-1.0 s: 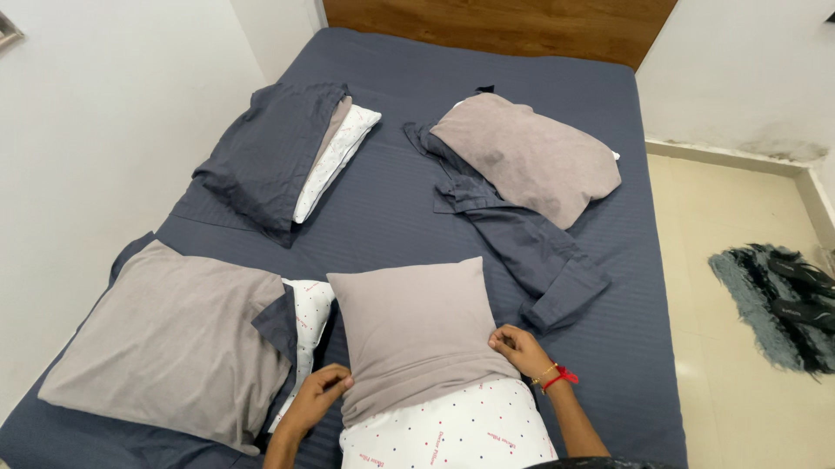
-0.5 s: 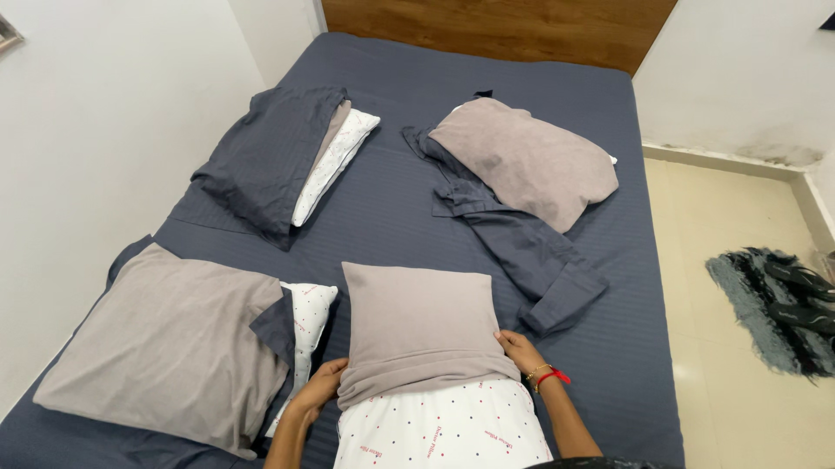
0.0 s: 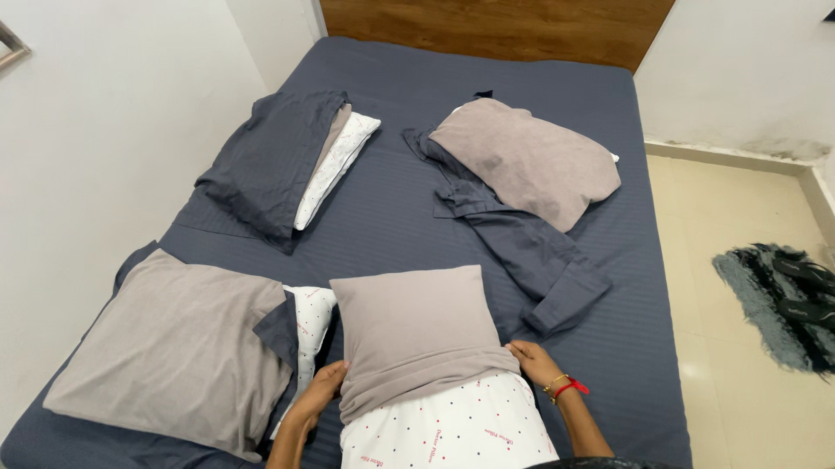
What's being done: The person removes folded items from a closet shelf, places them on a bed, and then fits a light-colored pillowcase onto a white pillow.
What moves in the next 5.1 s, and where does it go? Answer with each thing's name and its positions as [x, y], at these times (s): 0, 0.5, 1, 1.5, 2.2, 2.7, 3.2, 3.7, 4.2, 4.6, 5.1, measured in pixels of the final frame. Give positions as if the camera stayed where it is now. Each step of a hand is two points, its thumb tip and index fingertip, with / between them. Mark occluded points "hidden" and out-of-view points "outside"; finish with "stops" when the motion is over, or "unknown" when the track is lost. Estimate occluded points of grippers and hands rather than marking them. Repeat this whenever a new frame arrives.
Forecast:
white dotted pillow: [444, 422] [441, 412] [346, 396] [375, 356] [428, 387] [432, 398] [439, 402] [447, 412] [444, 421] [447, 424] [432, 428]
light taupe pillowcase: [417, 336] [419, 313] [383, 282] [362, 217] [415, 297] [414, 301] [419, 311] [437, 323] [435, 325] [434, 325] [425, 330]
left hand: [349, 360]/[362, 371] [417, 324]/[401, 295] [364, 324]/[355, 301] [313, 273]/[324, 268] [376, 341]/[375, 328] [375, 348]/[376, 339] [363, 386]/[351, 376] [373, 373]/[379, 358] [401, 348]/[394, 324] [401, 366]/[394, 368] [388, 356]/[384, 354]
right hand: [504, 343]/[510, 359] [480, 319]/[473, 313] [423, 319]/[414, 305] [450, 317]/[462, 284] [472, 334]/[474, 322] [476, 329]/[472, 323] [505, 359]/[498, 337] [511, 373]/[490, 351] [471, 353]/[472, 354] [452, 348]/[457, 331] [446, 358]/[447, 339]

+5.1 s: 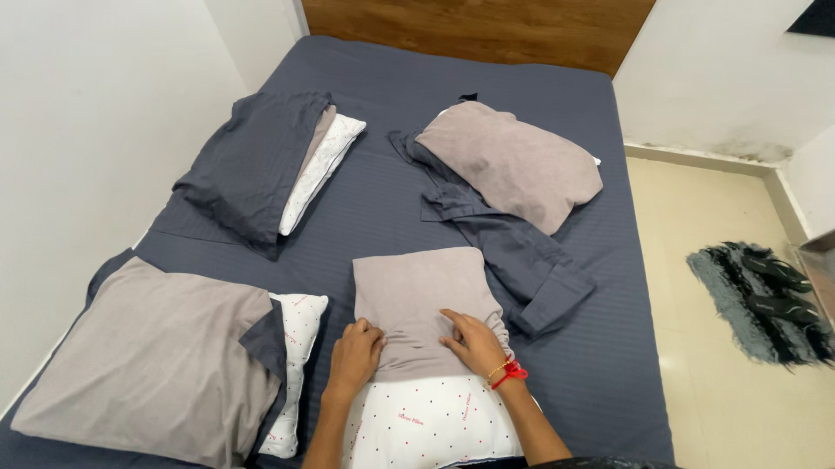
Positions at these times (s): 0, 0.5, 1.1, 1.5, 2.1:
white dotted pillow: [428, 409] [442, 415] [451, 416] [453, 424] [462, 422]
left hand: [385, 339]/[382, 336] [381, 340]/[374, 354] [431, 340]/[423, 317] [426, 341]/[414, 316] [403, 362]/[394, 364]
right hand: [444, 342]/[444, 323] [445, 337]/[449, 337] [467, 340]/[479, 325] [497, 347]/[507, 363] [493, 353]/[509, 357]

